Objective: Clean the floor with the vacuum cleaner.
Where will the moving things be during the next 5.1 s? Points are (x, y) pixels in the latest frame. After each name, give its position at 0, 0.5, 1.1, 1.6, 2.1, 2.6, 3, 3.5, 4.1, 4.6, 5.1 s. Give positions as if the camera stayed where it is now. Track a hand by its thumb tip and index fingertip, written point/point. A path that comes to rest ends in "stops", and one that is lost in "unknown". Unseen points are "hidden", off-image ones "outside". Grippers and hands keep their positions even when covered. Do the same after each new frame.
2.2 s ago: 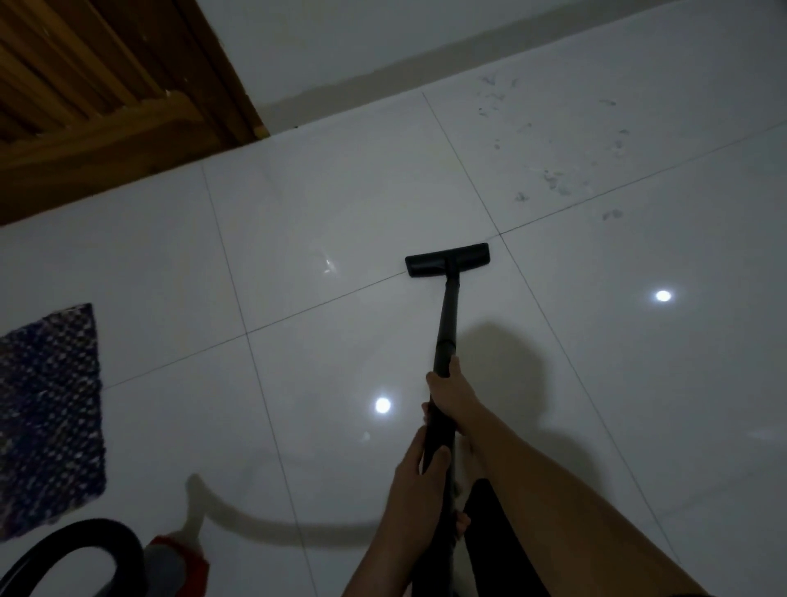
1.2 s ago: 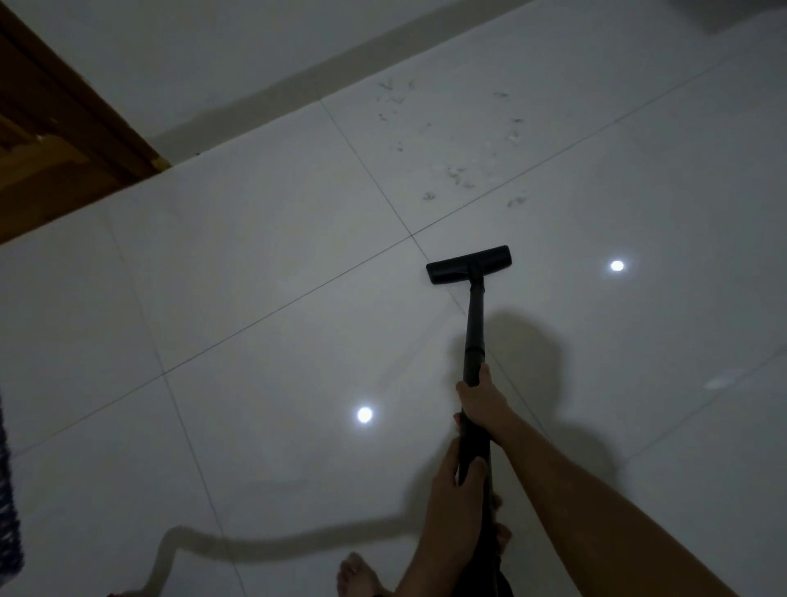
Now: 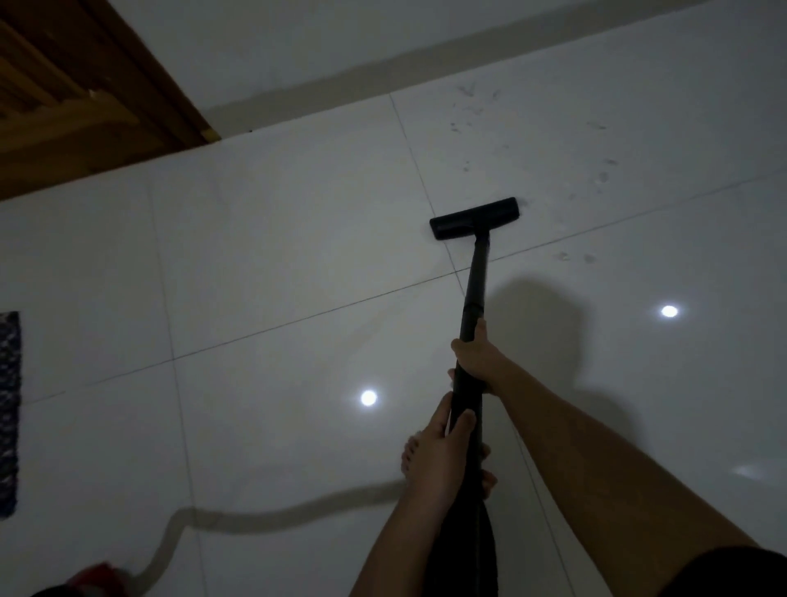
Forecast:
black vacuum wand with hose and floor nozzle: (471, 329) (464, 251) (495, 166) (505, 128) (510, 100) (549, 84) (571, 89) (552, 110) (482, 116) (507, 97) (595, 85)
left hand: (472, 414)/(472, 387) (468, 312)/(466, 288) (510, 207)/(511, 184) (522, 153)/(512, 144) (528, 115)/(518, 108) (563, 96)/(558, 92) (588, 102)/(581, 97) (574, 128)/(566, 120) (501, 136)/(492, 128) (527, 110)/(517, 106) (608, 97)/(607, 92)
right hand: (452, 347)/(480, 318) (448, 274)/(471, 251) (477, 195)/(496, 179) (488, 152)/(505, 139) (494, 117)/(510, 105) (530, 101)/(548, 90) (552, 107)/(570, 97) (533, 129)/(551, 117) (465, 136)/(480, 122) (491, 116)/(504, 104) (573, 103)/(593, 94)

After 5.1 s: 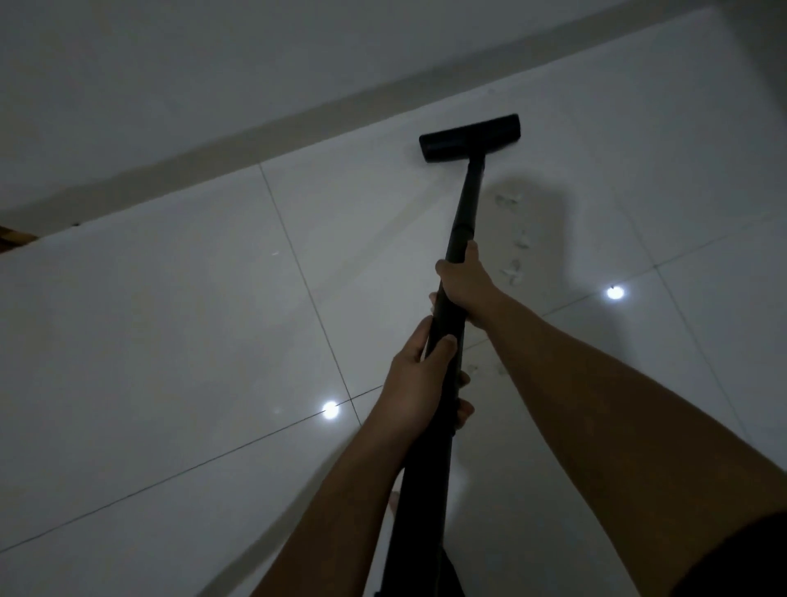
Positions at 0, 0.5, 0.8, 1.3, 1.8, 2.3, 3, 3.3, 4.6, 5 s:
black vacuum wand with hose and floor nozzle: (455, 265) (506, 286) (539, 285) (592, 310) (596, 357) (547, 354) (566, 320) (601, 335) (468, 420) (443, 354)
left hand: (454, 335)/(459, 308) (512, 365)/(505, 332) (547, 362)/(540, 332) (600, 392)/(590, 360) (600, 457)/(594, 414) (545, 456)/(540, 412) (567, 400)/(560, 367) (607, 419)/(604, 388) (458, 560)/(453, 491) (438, 468)/(436, 418)
right hand: (438, 266)/(469, 238) (484, 288)/(512, 262) (515, 287)/(542, 264) (561, 308)/(584, 289) (562, 353)/(581, 333) (517, 347)/(539, 323) (539, 314)/(561, 294) (569, 332)/(592, 313) (445, 407)/(467, 377) (424, 350)/(451, 320)

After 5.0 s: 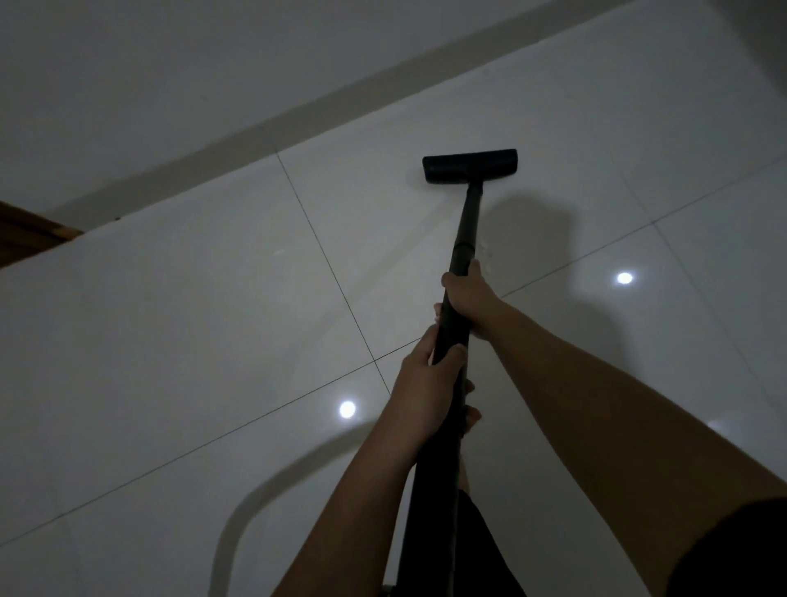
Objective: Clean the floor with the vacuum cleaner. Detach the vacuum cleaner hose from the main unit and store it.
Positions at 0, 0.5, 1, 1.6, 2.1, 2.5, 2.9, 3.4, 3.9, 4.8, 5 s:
black vacuum wand with hose and floor nozzle: (459, 273) (465, 327) (446, 456) (490, 560) outside outside outside outside outside outside outside
left hand: (462, 346)/(457, 315) (462, 415)/(459, 379) outside/(436, 541) outside outside outside outside outside outside outside outside
right hand: (441, 279)/(463, 258) (447, 334)/(479, 307) (430, 443)/(453, 411) (468, 536)/(490, 492) outside/(490, 558) outside outside outside outside outside outside

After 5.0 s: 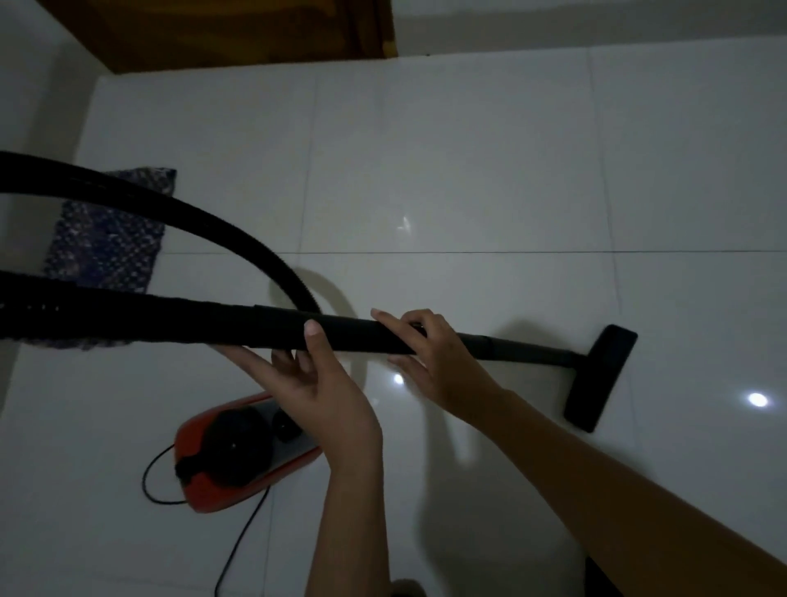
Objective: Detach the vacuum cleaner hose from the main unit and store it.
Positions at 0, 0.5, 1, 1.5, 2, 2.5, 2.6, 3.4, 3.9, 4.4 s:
black vacuum wand with hose and floor nozzle: (344, 334) (109, 451) (151, 460) (218, 411) (274, 374) (261, 369) (260, 373) (225, 393) (221, 370) (219, 368)
left hand: (314, 324)/(212, 331) (59, 453)/outside (103, 451)/(13, 490) (134, 428)/(63, 467) (213, 370)/(140, 400) (224, 355)/(119, 374) (222, 363)/(101, 377) (205, 392)/(104, 435) (172, 425)/(126, 426) (204, 462)/(204, 454)
right hand: (388, 353)/(377, 308) (178, 451)/(167, 406) (225, 434)/(195, 417) (248, 337)/(236, 306) (316, 328)/(300, 292) (276, 396)/(256, 292) (282, 406)/(261, 292) (250, 405)/(235, 334) (263, 381)/(240, 327) (253, 378)/(230, 326)

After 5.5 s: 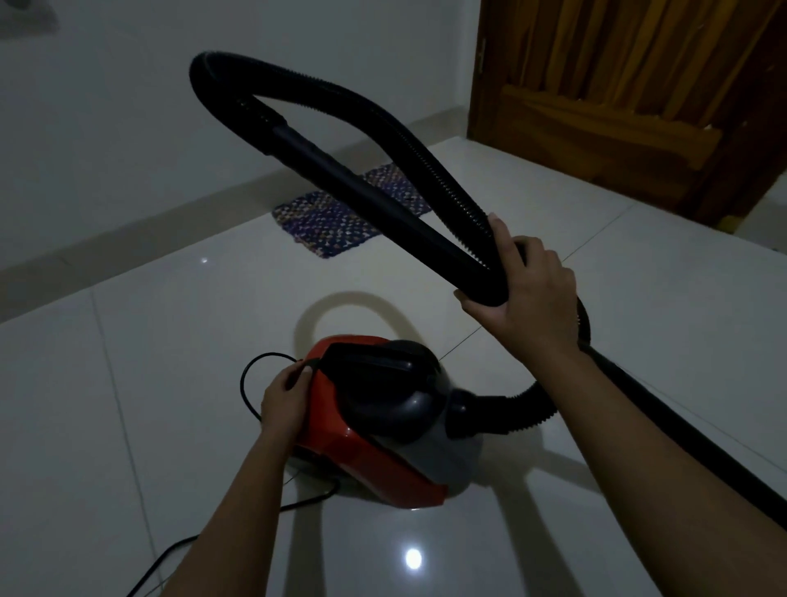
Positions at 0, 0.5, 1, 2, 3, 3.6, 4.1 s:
black vacuum wand with hose and floor nozzle: (445, 256) (448, 265) (448, 248) outside outside (348, 25) (351, 32)
red and black vacuum cleaner main unit: (379, 412) (383, 424) (375, 406) outside (311, 111) (308, 137) (319, 132)
left hand: (308, 366)/(307, 362) (399, 376)/(395, 347) (394, 375)/(406, 348) (262, 29)/(274, 26) (315, 113)/(311, 107) (313, 132)/(307, 126) (328, 124)/(323, 118)
right hand: (458, 291)/(493, 219) (459, 299)/(495, 223) (459, 281)/(493, 213) outside (338, 17)/outside (340, 43)/(355, 16) (343, 47)/(351, 23)

